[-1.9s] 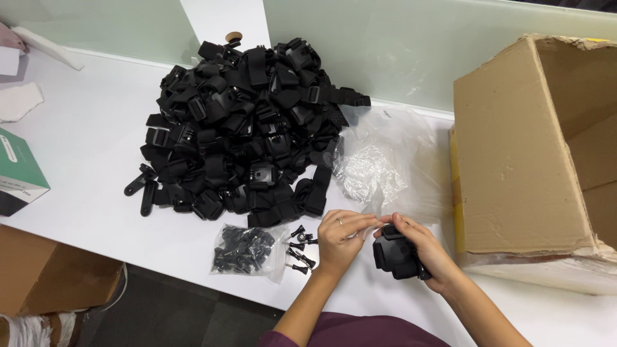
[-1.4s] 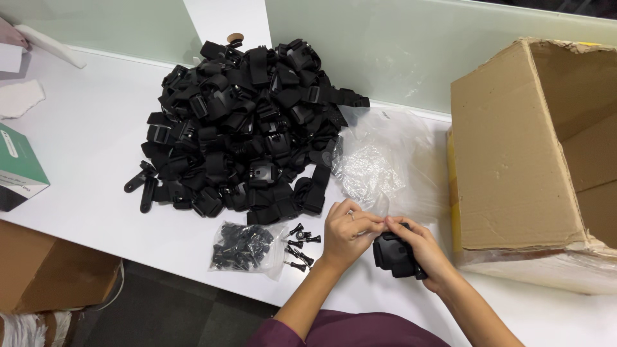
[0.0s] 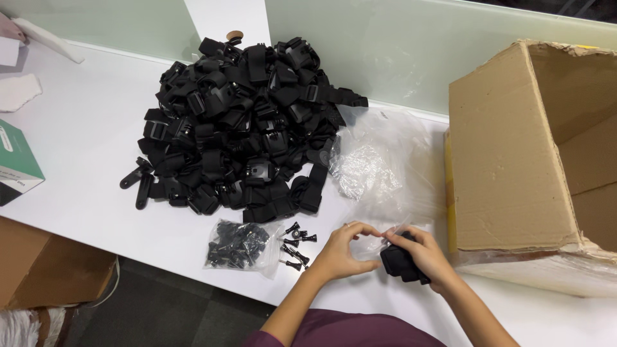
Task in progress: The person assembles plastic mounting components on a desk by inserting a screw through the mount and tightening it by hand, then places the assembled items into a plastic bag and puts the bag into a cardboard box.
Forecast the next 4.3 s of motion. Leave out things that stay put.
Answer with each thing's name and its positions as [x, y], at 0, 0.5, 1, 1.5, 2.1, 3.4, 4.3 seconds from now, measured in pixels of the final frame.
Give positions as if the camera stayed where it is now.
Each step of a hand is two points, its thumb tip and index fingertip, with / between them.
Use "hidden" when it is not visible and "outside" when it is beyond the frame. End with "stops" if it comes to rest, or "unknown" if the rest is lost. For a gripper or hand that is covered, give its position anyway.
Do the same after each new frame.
black strap mount: [402, 261] [384, 264] [380, 264] [380, 264] [380, 264] [396, 253] [364, 246]
clear zip bag: [371, 245] [354, 238] [350, 240] [347, 224] [363, 242] [363, 247] [357, 245]
left hand: [374, 262]/[374, 238] [349, 240]/[349, 238] [353, 247]/[354, 244] [360, 241]/[361, 240] [353, 235]/[355, 227] [343, 251]/[351, 230] [351, 260]/[360, 228]
right hand: [392, 234]/[386, 238] [374, 253]/[380, 247] [368, 237]/[373, 232] [374, 232]/[368, 238] [380, 240]/[372, 235] [388, 260]/[403, 249] [370, 269]/[371, 240]

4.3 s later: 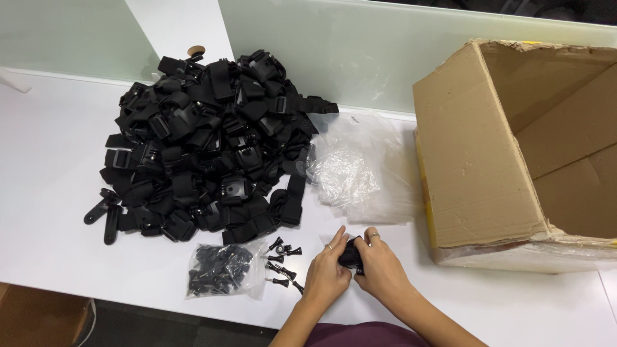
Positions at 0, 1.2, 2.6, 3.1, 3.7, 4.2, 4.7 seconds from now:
black strap mount: [352, 254] [352, 252] [352, 269] [350, 264] stops
clear zip bag: [345, 254] [353, 254] [354, 268] [352, 264] stops
left hand: [340, 270]/[346, 237] [333, 247]/[337, 242] [334, 271]/[335, 260] [330, 260]/[331, 238] [326, 253]/[323, 251] [325, 253]/[323, 252] [327, 258]/[328, 247]
right hand: [360, 276]/[358, 247] [384, 253]/[374, 247] [389, 260]/[387, 248] [384, 256]/[386, 246] [381, 253]/[378, 249] [380, 250]/[384, 246] [376, 254]/[373, 243]

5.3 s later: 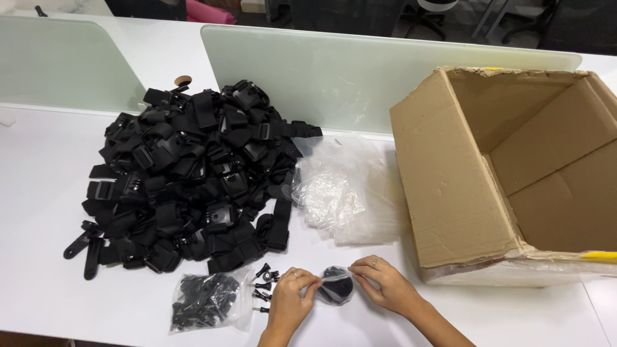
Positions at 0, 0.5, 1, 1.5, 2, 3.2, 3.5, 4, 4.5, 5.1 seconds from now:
left hand: [318, 284]/[318, 280] [322, 283]/[323, 277] [324, 285]/[324, 275] [327, 281]/[327, 276] [334, 279]/[332, 277] [330, 280]/[315, 279] [329, 282]/[327, 268] [337, 281]/[336, 278] [333, 279]/[330, 277] [320, 269]/[305, 267]
right hand: [356, 278]/[352, 271] [352, 282]/[347, 275] [343, 283]/[338, 277] [339, 287]/[336, 278] [344, 282]/[343, 277] [344, 286]/[347, 280] [348, 285]/[349, 276] [349, 283]/[349, 278] [344, 284]/[354, 275] [349, 273]/[370, 265]

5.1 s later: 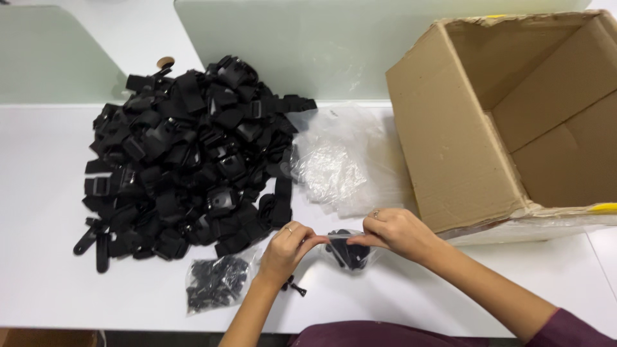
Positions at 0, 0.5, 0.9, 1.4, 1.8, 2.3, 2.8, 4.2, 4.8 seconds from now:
black strap mount: [348, 251] [330, 248] [353, 227] [378, 167] [348, 175] [361, 164] hidden hidden hidden
clear zip bag: [348, 251] [331, 245] [355, 209] [379, 150] [350, 164] [365, 158] hidden hidden hidden
left hand: [326, 241]/[310, 239] [300, 224]/[282, 230] [308, 172]/[305, 186] [330, 163]/[313, 145] [336, 189]/[317, 149] [343, 165]/[329, 134] [375, 223]/[370, 199] [361, 237]/[361, 228] [307, 240]/[305, 225]
right hand: [355, 244]/[376, 236] [378, 216]/[383, 218] [385, 215]/[370, 188] [393, 152]/[386, 155] [347, 160]/[346, 165] [363, 173]/[380, 157] [386, 148]/[383, 140] [341, 245]/[336, 230] [366, 215]/[376, 182]

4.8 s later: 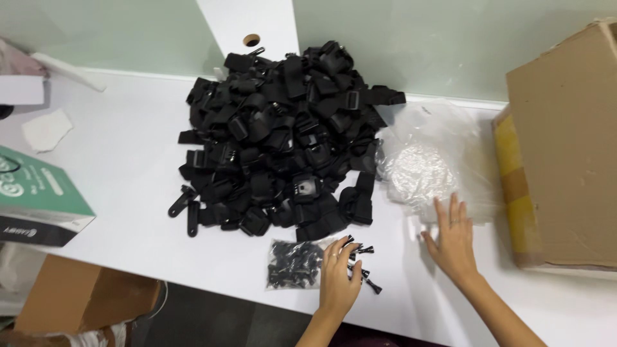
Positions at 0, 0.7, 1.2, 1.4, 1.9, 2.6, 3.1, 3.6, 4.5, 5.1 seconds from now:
clear zip bag: hidden [387, 207] [411, 208] [431, 230] [444, 265] [436, 266] [434, 263] [418, 262] [413, 271] [422, 265]
left hand: [359, 263]/[356, 247] [356, 252]/[347, 237] [376, 238]/[369, 224] [406, 250]/[401, 241] [417, 258]/[409, 247] [409, 263]/[402, 257] [402, 259]/[396, 253] [380, 254]/[379, 250] [376, 270]/[390, 247] [392, 275]/[405, 247]
right hand: [421, 235]/[435, 200] [383, 239]/[397, 207] [411, 240]/[407, 231] [418, 248]/[411, 240] [416, 263]/[405, 258] [414, 265]/[408, 263] [422, 258]/[421, 255] [433, 248]/[427, 250] [418, 259]/[405, 250] [414, 268]/[405, 246]

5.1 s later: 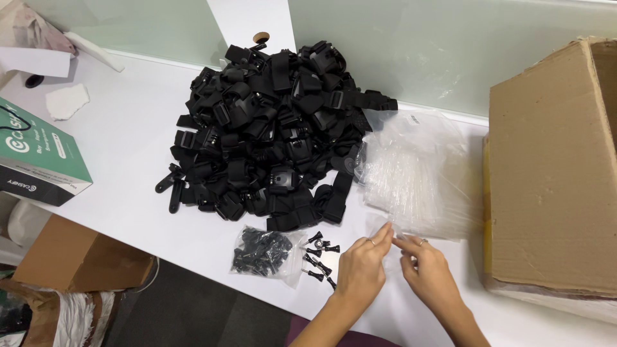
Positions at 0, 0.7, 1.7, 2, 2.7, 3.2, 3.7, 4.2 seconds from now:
black strap mount: [281, 178] [281, 178] [310, 181] [336, 208] [390, 245] [394, 252] [395, 252] [405, 261]
black thumb screw: [331, 282] [331, 282] [332, 276] [352, 272] [416, 237] [421, 240] [424, 241] [438, 256]
left hand: [374, 259]/[390, 233] [334, 221]/[327, 211] [302, 174]/[298, 164] [333, 198]/[331, 184] [392, 242]/[398, 225] [397, 247]/[402, 230] [400, 251]/[405, 233] [404, 261]/[412, 242]
right hand: [401, 258]/[396, 236] [432, 267]/[429, 258] [328, 287]/[336, 279] [356, 281]/[354, 274] [425, 246]/[424, 233] [429, 248]/[429, 234] [426, 250]/[428, 234] [444, 236]/[432, 254]

